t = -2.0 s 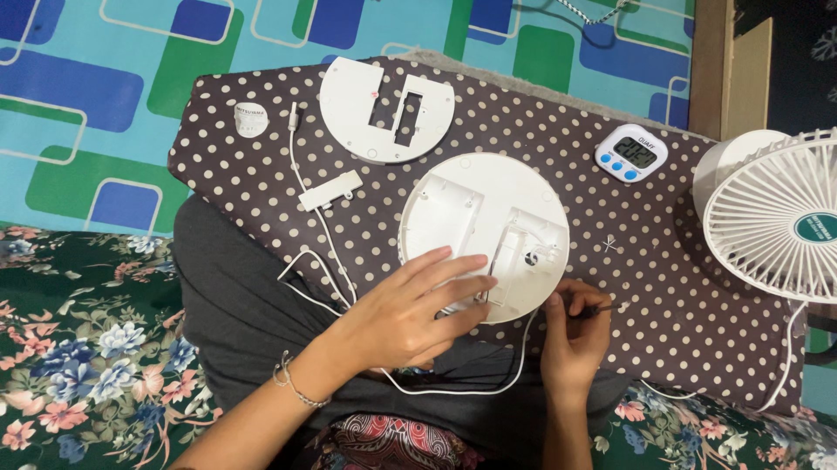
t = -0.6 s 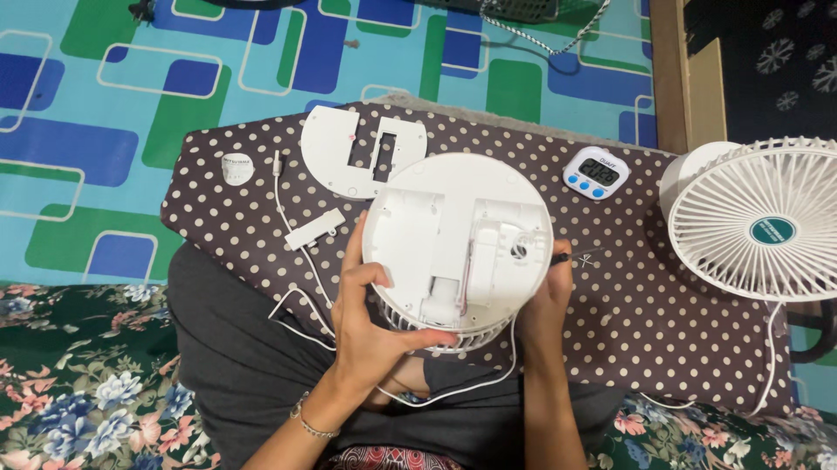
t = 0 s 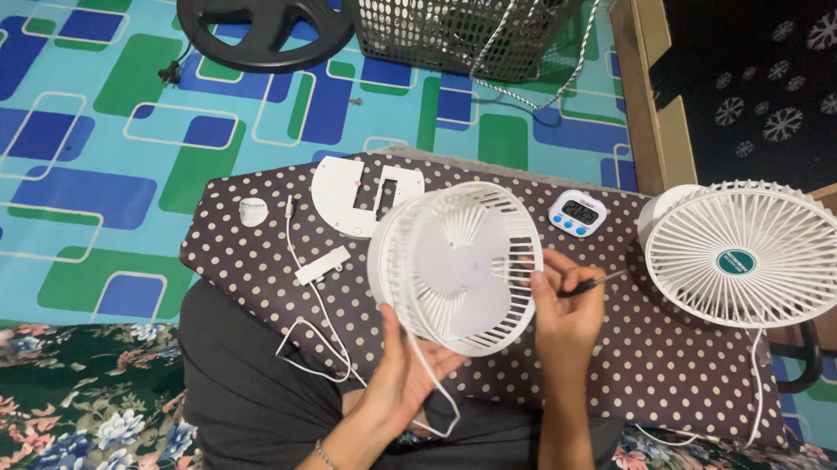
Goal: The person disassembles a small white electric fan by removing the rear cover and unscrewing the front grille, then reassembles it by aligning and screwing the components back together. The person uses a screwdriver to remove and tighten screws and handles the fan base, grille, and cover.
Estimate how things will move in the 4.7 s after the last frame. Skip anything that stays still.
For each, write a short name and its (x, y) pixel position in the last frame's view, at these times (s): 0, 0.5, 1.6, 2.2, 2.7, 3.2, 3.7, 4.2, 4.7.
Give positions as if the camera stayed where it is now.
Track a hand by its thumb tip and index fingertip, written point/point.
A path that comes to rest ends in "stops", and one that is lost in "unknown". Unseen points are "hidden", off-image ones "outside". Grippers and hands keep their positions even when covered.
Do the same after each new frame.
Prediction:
white folding fan without front grille: (455, 268) (480, 279) (476, 276) (478, 298) (494, 293) (488, 314) (504, 336) (529, 331) (531, 332)
black-handled screwdriver: (591, 283) (620, 258) (570, 239) (597, 257) (627, 222) (642, 266) (695, 339) (688, 263) (671, 390)
left hand: (383, 305)/(443, 310) (431, 338)/(473, 348) (412, 309)/(404, 259) (421, 320)/(419, 261) (421, 310)/(419, 254) (422, 309)/(415, 242) (431, 294)/(410, 241) (467, 282)/(478, 227) (464, 268)/(448, 217)
right hand: (538, 277)/(564, 283) (561, 249)/(596, 255) (528, 237)/(556, 246) (542, 244)/(571, 261) (559, 224)/(594, 234) (552, 250)/(603, 271) (591, 313)/(646, 334) (600, 277)/(648, 276) (622, 310)/(633, 306)

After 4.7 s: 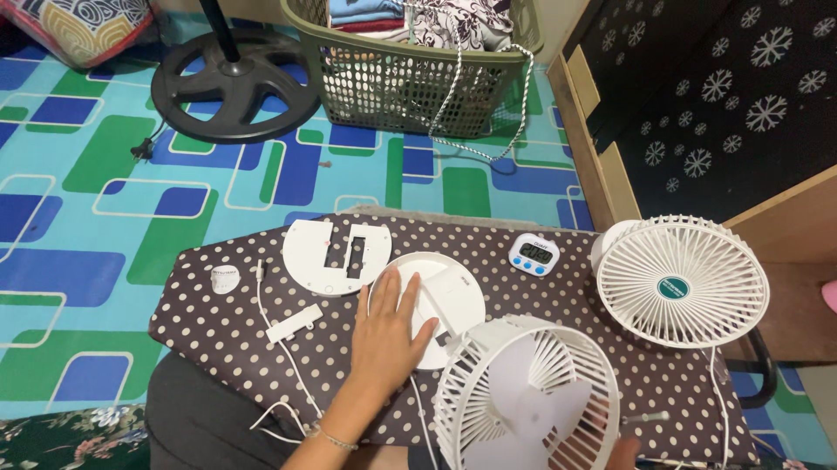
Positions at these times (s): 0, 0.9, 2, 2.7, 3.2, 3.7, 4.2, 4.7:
white folding fan without front grille: (504, 379) (509, 316) (483, 290) (465, 270) (461, 254) (455, 234) (447, 221) (453, 216)
black-handled screwdriver: (638, 419) (601, 228) (637, 230) (617, 218) (593, 214) (582, 165) (558, 145) (564, 148)
left hand: (433, 322)/(413, 274) (424, 379)/(419, 303) (449, 356)/(400, 308) (449, 356)/(406, 305) (460, 339)/(411, 302) (468, 338)/(420, 300) (473, 344)/(432, 302) (469, 347)/(433, 297)
right hand: (582, 346)/(592, 340) (598, 244)/(562, 247) (573, 273)/(603, 244) (575, 246)/(588, 222) (558, 218)/(552, 212) (548, 172)/(543, 176) (534, 144)/(522, 159) (541, 143)/(526, 155)

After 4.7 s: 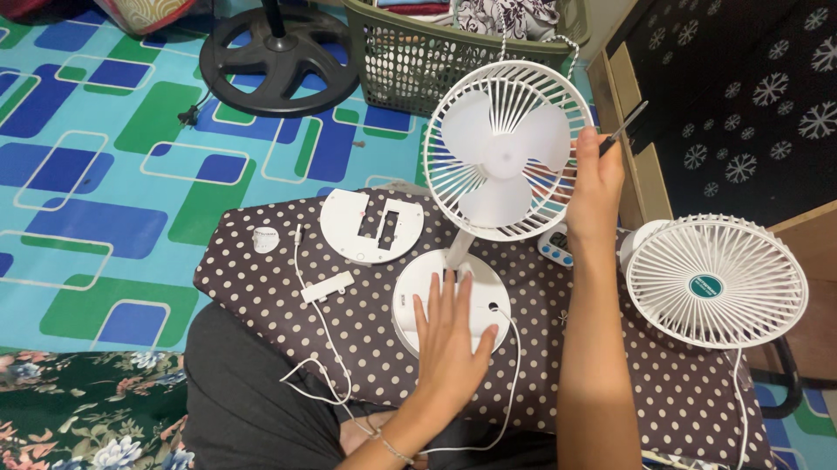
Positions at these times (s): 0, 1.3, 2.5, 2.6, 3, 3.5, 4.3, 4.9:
white folding fan without front grille: (492, 196) (492, 208) (473, 258) (469, 282) (452, 303) (449, 309) (470, 226) (469, 242)
black-handled screwdriver: (615, 136) (522, 280) hidden hidden (554, 294) (527, 254) hidden hidden
left hand: (494, 327)/(463, 274) (460, 254)/(468, 235) (495, 153)/(479, 178) (478, 191)/(470, 210) (449, 233)/(444, 237) (447, 236)/(445, 238) (486, 103)/(479, 106) (457, 107)/(456, 76)
right hand: (592, 128)/(573, 141) (488, 266)/(508, 261) (494, 289)/(504, 284) (502, 290)/(502, 286) (560, 283)/(532, 277) (506, 259)/(500, 264) (493, 275)/(500, 254) (499, 280)/(505, 261)

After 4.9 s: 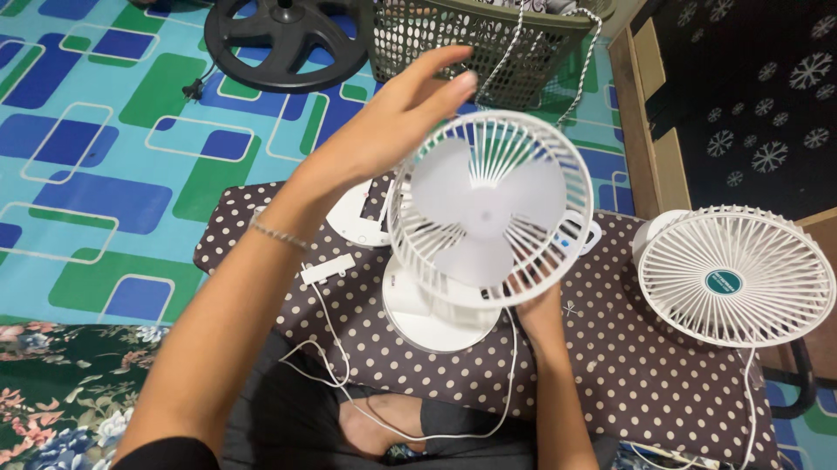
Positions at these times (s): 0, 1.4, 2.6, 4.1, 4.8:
white folding fan without front grille: (477, 232) (472, 287) (455, 213) (491, 251) (471, 230)
left hand: (467, 93)/(467, 59) (411, 318)/(405, 263) (379, 134)/(411, 148) (446, 148)/(466, 169) (394, 162)/(423, 164)
right hand: (506, 273)/(514, 253) (468, 274)/(485, 263) (471, 272)/(479, 249) (500, 278)/(503, 260) (500, 279)/(524, 250)

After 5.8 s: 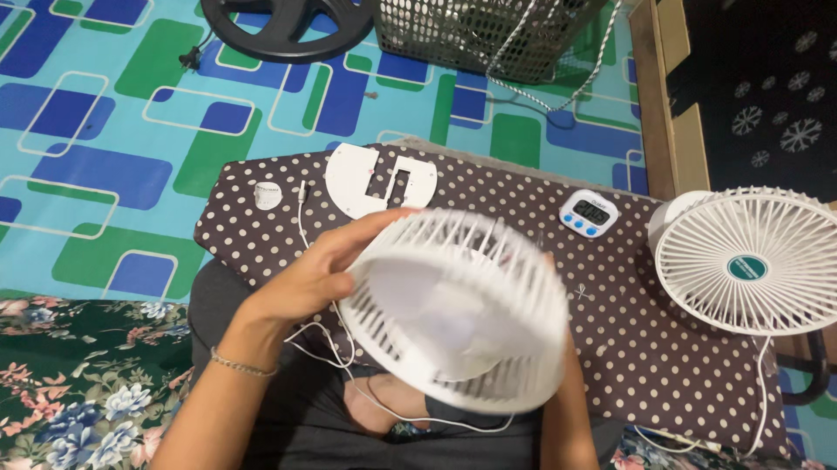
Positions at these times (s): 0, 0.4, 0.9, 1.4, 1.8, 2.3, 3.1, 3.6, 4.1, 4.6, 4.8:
white folding fan without front grille: (455, 307) (390, 318) (390, 279) (383, 275) (384, 263) (387, 249) (394, 227) (390, 231) (397, 216) (422, 193) (435, 210)
black-handled screwdriver: (539, 270) (538, 268) (558, 292) (554, 292) (555, 299) (545, 305) (543, 313) (550, 321) (559, 326) (539, 322) (533, 318)
left hand: (353, 283)/(409, 219) (291, 295)/(365, 256) (337, 224)/(347, 192) (470, 382)/(488, 338) (439, 297)/(448, 265) (440, 283)/(450, 253) (430, 310)/(423, 270) (423, 256)/(432, 247) (444, 253)/(441, 232) (447, 247)/(441, 229) (455, 266)/(449, 245)
right hand: (497, 282)/(518, 276) (494, 278)/(521, 275) (511, 291)/(538, 298) (513, 290)/(536, 296) (509, 297)/(536, 304) (497, 303)/(528, 309) (491, 312)/(518, 316) (493, 318)/(526, 321) (493, 320)/(531, 321) (488, 316)/(514, 319) (485, 316)/(512, 319)

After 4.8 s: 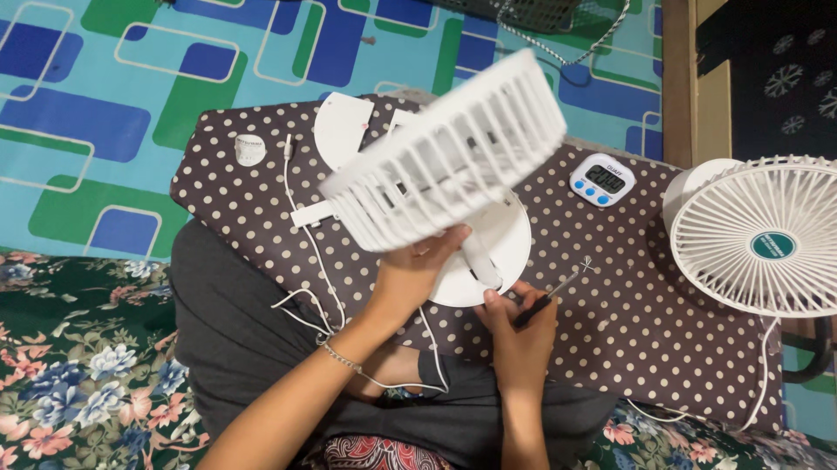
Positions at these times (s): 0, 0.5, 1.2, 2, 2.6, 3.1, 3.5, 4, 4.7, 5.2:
white folding fan without front grille: (447, 180) (422, 160) (448, 171) (456, 176) (449, 179) stops
black-handled screwdriver: (544, 300) (542, 298) (553, 298) (498, 307) (485, 301) hidden hidden hidden hidden hidden
left hand: (465, 242)/(460, 218) (451, 216)/(443, 205) (455, 222)/(454, 208) (462, 215)/(458, 195) (478, 281)/(490, 261) (476, 327)/(499, 310) (481, 337)/(477, 322) (483, 342)/(498, 316) (477, 337)/(486, 313) (482, 327)/(494, 311)
right hand: (493, 295)/(521, 299) (485, 293)/(516, 303) (552, 311)/(540, 305) (497, 320)/(509, 303) (479, 309)/(487, 283) (488, 310)/(495, 293) (482, 322)/(496, 297) (482, 323)/(493, 315) (473, 323)/(491, 302) (484, 322)/(486, 305)

